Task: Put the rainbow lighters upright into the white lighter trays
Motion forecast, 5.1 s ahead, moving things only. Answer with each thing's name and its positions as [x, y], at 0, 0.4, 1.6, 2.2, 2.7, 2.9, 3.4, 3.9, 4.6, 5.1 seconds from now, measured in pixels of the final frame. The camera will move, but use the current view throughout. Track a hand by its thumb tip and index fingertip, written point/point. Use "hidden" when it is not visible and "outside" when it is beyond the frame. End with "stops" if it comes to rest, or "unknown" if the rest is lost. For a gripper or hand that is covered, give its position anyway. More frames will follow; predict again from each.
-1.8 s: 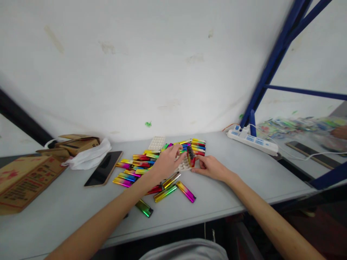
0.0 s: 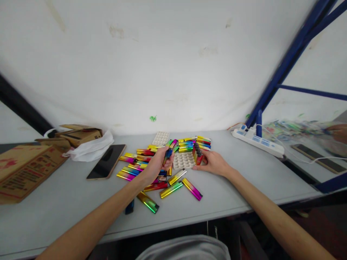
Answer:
blue and gold lighter: [168, 155] [184, 151] [193, 148] hidden hidden hidden hidden hidden hidden hidden
blue and gold lighter: hidden hidden hidden [184, 139] [182, 136] [175, 140] [170, 154] [175, 153] [193, 151] [192, 151]
left hand: [172, 147]/[172, 158] [188, 149]/[187, 150] [193, 150]/[193, 151] [188, 143]/[188, 142] [186, 140]/[185, 137] [179, 141]/[177, 139] [173, 147]/[170, 157] [178, 146]/[178, 153] [191, 151]/[193, 148] [192, 154]/[197, 145]

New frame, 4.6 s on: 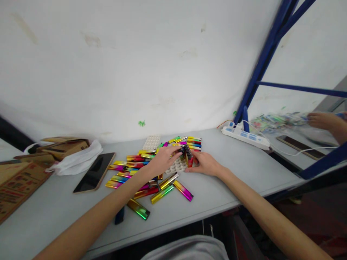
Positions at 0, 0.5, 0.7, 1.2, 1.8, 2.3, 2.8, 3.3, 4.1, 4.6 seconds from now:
green and gold lighter: [175, 140] [175, 140] [175, 140] [176, 138] [164, 148] [163, 161] [169, 154] [184, 155] stops
left hand: [181, 153]/[184, 150] [183, 155]/[187, 146] [178, 146]/[179, 138] [177, 139]/[179, 136] [169, 142]/[171, 143] [165, 157]/[162, 167] [172, 153]/[172, 156] [184, 158]/[186, 156] [165, 143]/[165, 144] [164, 147]/[161, 148]

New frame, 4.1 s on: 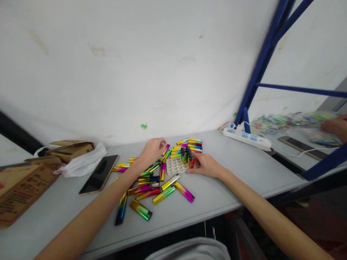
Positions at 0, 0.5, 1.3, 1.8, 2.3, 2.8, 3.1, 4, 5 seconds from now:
green and gold lighter: [161, 149] [162, 149] [160, 152] [162, 159] [181, 160] [185, 160] [187, 158] [185, 160] [185, 160]
magenta and gold lighter: [166, 149] [166, 149] [166, 149] [166, 149] [166, 149] [166, 149] [166, 149] [169, 146] [160, 161]
left hand: [166, 146]/[167, 146] [165, 149]/[162, 150] [162, 144]/[166, 152] [166, 152]/[165, 164] [184, 162]/[185, 159] [186, 163]/[188, 162] [187, 164]/[189, 154] [172, 148]/[171, 147] [169, 161]/[162, 170]

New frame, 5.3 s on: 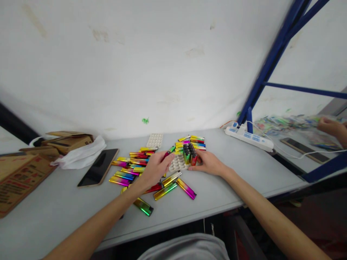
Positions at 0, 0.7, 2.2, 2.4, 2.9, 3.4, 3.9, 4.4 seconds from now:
white lighter tray: [180, 163] [180, 163] [180, 163] [183, 163] [197, 163] [217, 156] [205, 144] [188, 145]
red and gold lighter: [194, 160] [194, 160] [194, 160] [195, 161] [211, 164] [231, 159] [216, 144] [199, 144]
magenta and gold lighter: [165, 156] [178, 158] [189, 159] [190, 161] [205, 164] [225, 158] [211, 144] [195, 144]
bunch of rainbow lighters: [191, 142] [191, 142] [191, 142] [191, 142] [192, 145] [185, 149] [187, 155] [179, 162]
left hand: [175, 155]/[168, 166] [182, 155]/[182, 156] [186, 153]/[187, 145] [183, 138]/[184, 136] [200, 146]/[201, 141] [188, 148]/[190, 146] [190, 157]/[194, 150] [183, 160]/[184, 159]
right hand: [188, 169]/[193, 158] [187, 169]/[191, 157] [187, 169]/[191, 156] [189, 172]/[192, 156] [204, 175]/[205, 160] [222, 166]/[226, 158] [208, 152]/[214, 146] [193, 153]/[197, 144]

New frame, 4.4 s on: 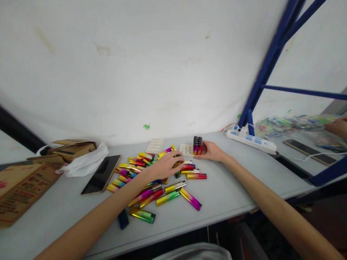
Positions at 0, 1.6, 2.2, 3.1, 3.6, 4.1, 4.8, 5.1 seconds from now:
dark blue and gold lighter: [123, 218] [108, 207] [167, 153] [177, 144] [185, 145] stops
silver and gold lighter: [175, 187] [175, 187] [175, 187] [175, 187] [175, 187] [175, 187] [175, 178] [166, 172]
left hand: [184, 165]/[186, 164] [114, 211]/[114, 196] [168, 145]/[169, 156] [181, 143]/[181, 142] [189, 145]/[188, 142] [184, 148]/[183, 139] [181, 177]/[184, 177] [170, 166]/[172, 166]
right hand: [194, 157]/[198, 148] [192, 161]/[196, 153] stops

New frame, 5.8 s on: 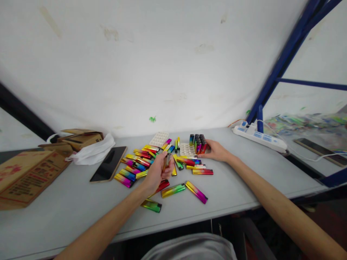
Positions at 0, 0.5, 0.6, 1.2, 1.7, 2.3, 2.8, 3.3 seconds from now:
silver and gold lighter: [168, 162] [186, 146] [190, 142] stops
red and gold lighter: [188, 162] [188, 162] [188, 162] [188, 162] [188, 162] [174, 156] [175, 157] [176, 162]
left hand: [171, 153]/[171, 166] [190, 143]/[189, 145] [192, 139]/[192, 139] [194, 142]/[194, 144] [190, 158]/[189, 155] [181, 155]/[178, 155] [182, 154]/[173, 166] [184, 155]/[177, 167]

